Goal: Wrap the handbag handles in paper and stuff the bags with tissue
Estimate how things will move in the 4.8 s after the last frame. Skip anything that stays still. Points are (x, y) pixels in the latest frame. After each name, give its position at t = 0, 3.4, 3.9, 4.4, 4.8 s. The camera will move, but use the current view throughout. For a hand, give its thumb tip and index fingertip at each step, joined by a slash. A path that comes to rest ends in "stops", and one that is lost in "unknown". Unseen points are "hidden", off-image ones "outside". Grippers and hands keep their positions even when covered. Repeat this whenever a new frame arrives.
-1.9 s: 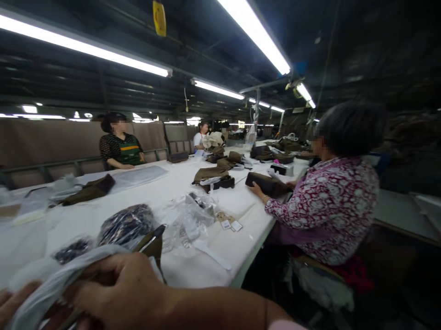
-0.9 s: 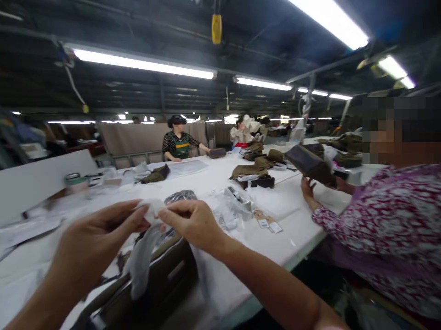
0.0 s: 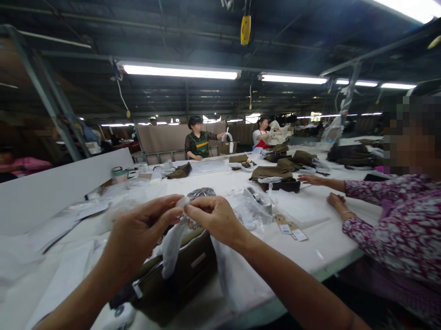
olive handbag with pink label: (176, 275) hidden hidden (188, 263) (183, 276)
white paper handle strip: (183, 205) (197, 215) stops
brown cardboard hang tag: hidden (284, 224) (296, 210) (247, 234) hidden
right hand: (185, 210)/(181, 219) (279, 213)/(283, 212) (294, 190)/(294, 192) (248, 230)/(249, 234) (181, 258)/(180, 264)

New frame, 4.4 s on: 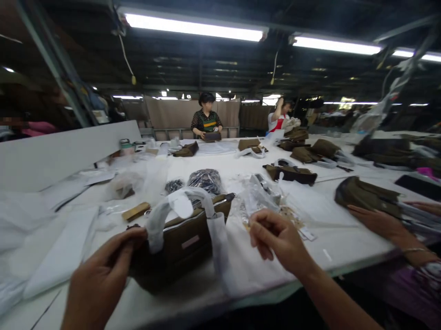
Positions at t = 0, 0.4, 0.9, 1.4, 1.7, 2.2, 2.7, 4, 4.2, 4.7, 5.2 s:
olive handbag with pink label: (178, 247) (169, 263) (168, 268) (172, 251) stops
brown cardboard hang tag: (249, 227) hidden hidden hidden hidden hidden hidden (176, 261) (177, 260) (168, 281) (164, 274)
left hand: (133, 243)/(137, 234) (152, 244)/(166, 241) (150, 247)/(155, 249) (95, 253)/(100, 249) (116, 262)/(115, 267) (173, 265)/(179, 261) (165, 261)/(175, 254) (161, 255)/(166, 250) (154, 253)/(158, 247) (146, 246)/(149, 236) (148, 253)/(153, 244)
right hand: (252, 223)/(252, 227) (170, 241)/(169, 247) (163, 248)/(165, 263) (179, 259)/(167, 254) (191, 250)/(190, 239) (178, 264)/(176, 250) (180, 240)/(179, 242) (182, 237)/(183, 240) (184, 241)/(184, 243) (159, 258)/(164, 264) (162, 238)/(169, 236)

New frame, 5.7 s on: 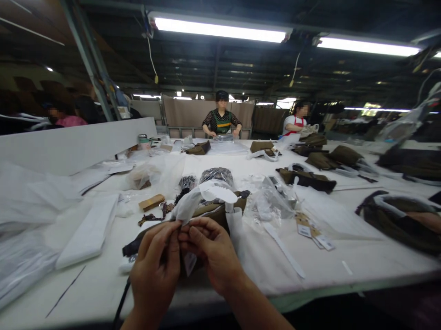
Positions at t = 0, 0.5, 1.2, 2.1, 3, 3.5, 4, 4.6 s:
olive handbag with pink label: (196, 234) (196, 234) (196, 234) (196, 234) (200, 238) (195, 240) (202, 254) (201, 254)
brown cardboard hang tag: (189, 261) (186, 265) (184, 262) (189, 271) stops
left hand: (173, 235)/(179, 225) (182, 236)/(184, 229) (177, 243)/(182, 232) (135, 230)/(141, 226) (186, 211)/(182, 206) (125, 242)/(107, 217) unknown
right hand: (191, 229)/(190, 225) (188, 236)/(187, 233) (189, 241)/(188, 235) (207, 244)/(203, 243) (235, 241)/(243, 219) (241, 225)/(248, 203) (238, 210)/(233, 195) (209, 239)/(207, 224)

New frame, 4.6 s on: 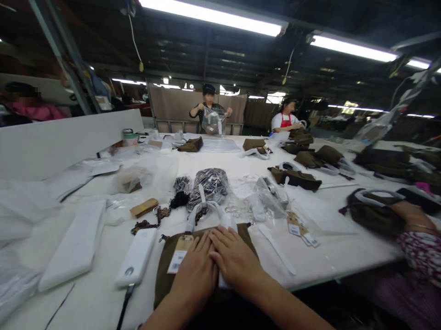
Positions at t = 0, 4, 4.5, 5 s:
olive handbag with pink label: (203, 266) (252, 133) stops
olive handbag with patterned charm: (295, 178) (219, 245) (216, 262) (211, 256)
left hand: (214, 257)/(221, 237) (214, 211)/(216, 210) (206, 261)/(221, 255) (231, 213)/(228, 216)
right hand: (211, 250)/(208, 234) (273, 235)/(273, 217) (261, 216)/(251, 214) (269, 226)/(270, 193)

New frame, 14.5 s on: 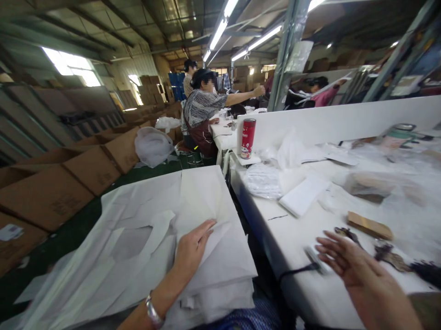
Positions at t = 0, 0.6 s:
white tissue paper sheet: (155, 243) (173, 242)
left hand: (209, 231)/(214, 223) (257, 288)/(263, 268)
right hand: (330, 245)/(311, 235) (258, 243)/(252, 237)

